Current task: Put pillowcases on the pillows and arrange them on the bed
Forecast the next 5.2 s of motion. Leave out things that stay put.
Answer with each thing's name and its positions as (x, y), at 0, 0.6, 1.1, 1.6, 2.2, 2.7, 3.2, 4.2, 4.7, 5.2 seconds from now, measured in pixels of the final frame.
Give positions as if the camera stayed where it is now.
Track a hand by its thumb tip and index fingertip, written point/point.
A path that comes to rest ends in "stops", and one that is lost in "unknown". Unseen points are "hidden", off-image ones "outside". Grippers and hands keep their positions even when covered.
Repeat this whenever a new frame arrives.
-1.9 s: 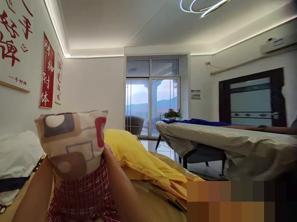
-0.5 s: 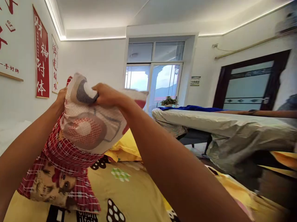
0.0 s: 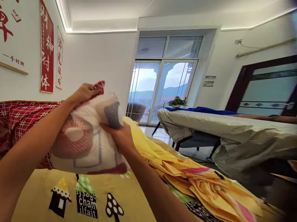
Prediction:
beige geometric-patterned pillow: (86, 139) (87, 185) (84, 187) (83, 183) (81, 168) (86, 180) (76, 191) (68, 186) (63, 187) (62, 172)
red plaid pillowcase: (28, 123) (42, 164) (44, 160) (54, 150) (52, 145) (49, 144) (51, 158) (63, 150) (65, 146) (66, 204)
left hand: (105, 92)/(99, 97) (82, 154)/(84, 146) (75, 151)/(75, 152) (51, 167)/(54, 163) (50, 163)/(50, 158) (58, 165)/(54, 164) (38, 200)/(36, 200) (89, 165)/(88, 168) (43, 175)/(42, 172) (45, 170)/(45, 166)
right hand: (99, 126)/(103, 123) (101, 174)/(102, 173) unknown

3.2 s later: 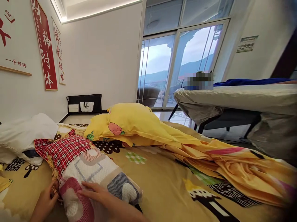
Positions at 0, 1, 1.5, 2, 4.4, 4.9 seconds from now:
beige geometric-patterned pillow: (93, 179) (84, 175) (80, 176) (77, 163) (84, 182) (83, 186)
red plaid pillowcase: (65, 151) (75, 142) (77, 140) (84, 190) (64, 151) (62, 156)
left hand: (59, 187)/(57, 188) (102, 155)/(101, 158) (60, 166)/(59, 164) (61, 162)/(61, 159) (58, 177)/(62, 173) (93, 152)/(90, 149)
right hand: outside/(78, 192) (87, 178)/(79, 172) (107, 180)/(96, 164) (98, 154)/(91, 144) (107, 189)/(102, 162) (98, 199)/(86, 178)

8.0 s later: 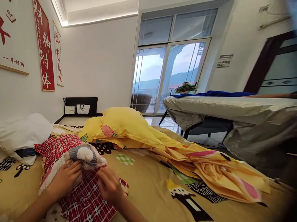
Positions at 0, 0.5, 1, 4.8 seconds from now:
beige geometric-patterned pillow: (77, 157) (74, 152) (81, 175) hidden
left hand: (78, 175)/(84, 168) (72, 165)/(81, 164) (81, 212)/(81, 203) unknown
right hand: (96, 176)/(92, 174) (70, 188)/(73, 181) (93, 204)/(96, 200) unknown

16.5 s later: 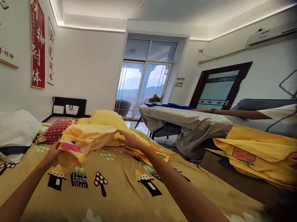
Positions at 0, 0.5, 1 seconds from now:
yellow pillowcase with pink print: (86, 141) (73, 156) (73, 147)
left hand: (65, 149)/(65, 144) (67, 141)/(66, 134) (31, 115)/(27, 118)
right hand: (117, 139)/(114, 136) (83, 160)/(77, 146) (109, 135)/(109, 135)

